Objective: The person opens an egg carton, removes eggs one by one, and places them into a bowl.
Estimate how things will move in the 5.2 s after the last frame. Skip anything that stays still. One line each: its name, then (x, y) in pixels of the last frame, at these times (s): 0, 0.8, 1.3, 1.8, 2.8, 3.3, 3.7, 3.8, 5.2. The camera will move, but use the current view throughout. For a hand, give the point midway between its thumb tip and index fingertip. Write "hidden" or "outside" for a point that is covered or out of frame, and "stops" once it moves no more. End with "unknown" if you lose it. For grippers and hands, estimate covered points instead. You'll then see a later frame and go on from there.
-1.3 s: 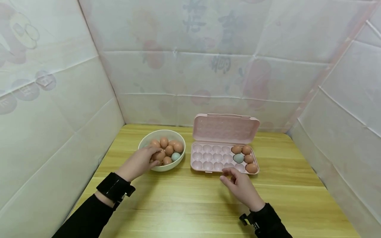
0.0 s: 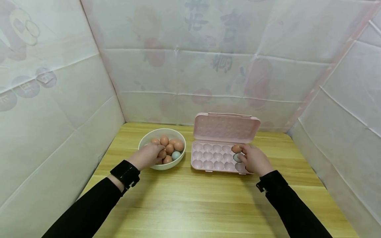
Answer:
pale blue egg: (238, 157) (238, 157) (237, 157) (238, 157) (214, 170) (206, 177) (203, 181) (203, 181) (170, 153)
left hand: (163, 148) (170, 162) (183, 182) (187, 189) (194, 182) (202, 182) (203, 185) (203, 185) (168, 157)
right hand: (237, 152) (235, 156) (235, 158) (236, 157) (216, 170) (207, 178) (204, 181) (203, 181) (210, 182)

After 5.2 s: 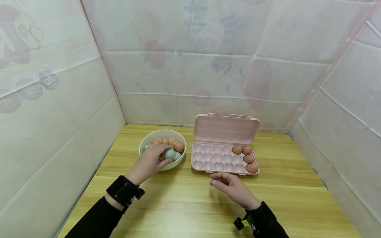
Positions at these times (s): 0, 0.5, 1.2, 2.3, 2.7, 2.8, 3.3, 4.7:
brown egg: (237, 150) (237, 150) (237, 150) (237, 150) (236, 150) (236, 150) (235, 149) (219, 161)
left hand: (168, 157) (169, 157) (169, 158) (172, 157) (186, 168) (188, 172) (192, 184) (192, 183)
right hand: (210, 183) (219, 175) (236, 159) (237, 145) (236, 147) (236, 147) (237, 150) (222, 163)

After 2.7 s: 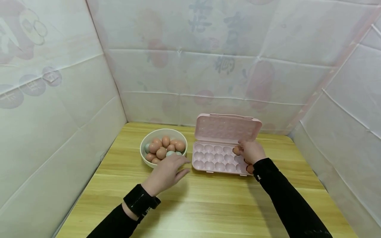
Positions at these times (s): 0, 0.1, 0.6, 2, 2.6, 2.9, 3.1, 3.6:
brown egg: (238, 151) (237, 151) (236, 150) (221, 161) (208, 177) (207, 180) (206, 181) hidden
left hand: (187, 168) (190, 172) (194, 184) (193, 182) (199, 181) (204, 184) (205, 185) unknown
right hand: (237, 147) (237, 148) (238, 151) (223, 164) (210, 179) (208, 181) (207, 182) unknown

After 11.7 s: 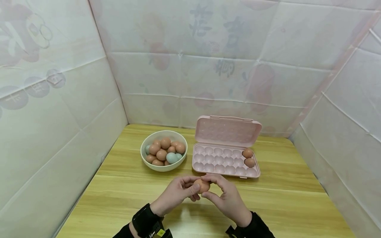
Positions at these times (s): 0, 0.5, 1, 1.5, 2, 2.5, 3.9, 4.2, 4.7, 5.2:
brown egg: (202, 186) (199, 184) (177, 167) (156, 155) (151, 152) (151, 153) (151, 156) stops
left hand: (200, 185) (197, 184) (176, 167) (154, 154) (149, 151) (149, 152) (148, 153) (147, 153) (161, 163) (176, 177)
right hand: (200, 189) (201, 191) (211, 184) (224, 177) (241, 169) (250, 162) stops

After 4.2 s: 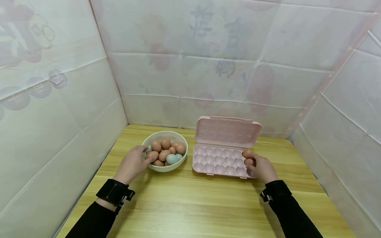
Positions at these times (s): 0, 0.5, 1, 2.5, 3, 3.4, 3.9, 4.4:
brown egg: (249, 162) (249, 163) (250, 162) (215, 176) (209, 180) (207, 183) (204, 186) (195, 184)
left hand: (147, 153) (162, 164) (177, 177) (197, 181) (201, 183) (203, 185) (202, 184) (194, 184)
right hand: (248, 163) (248, 163) (249, 162) (215, 178) (209, 183) (206, 186) (203, 189) (208, 190)

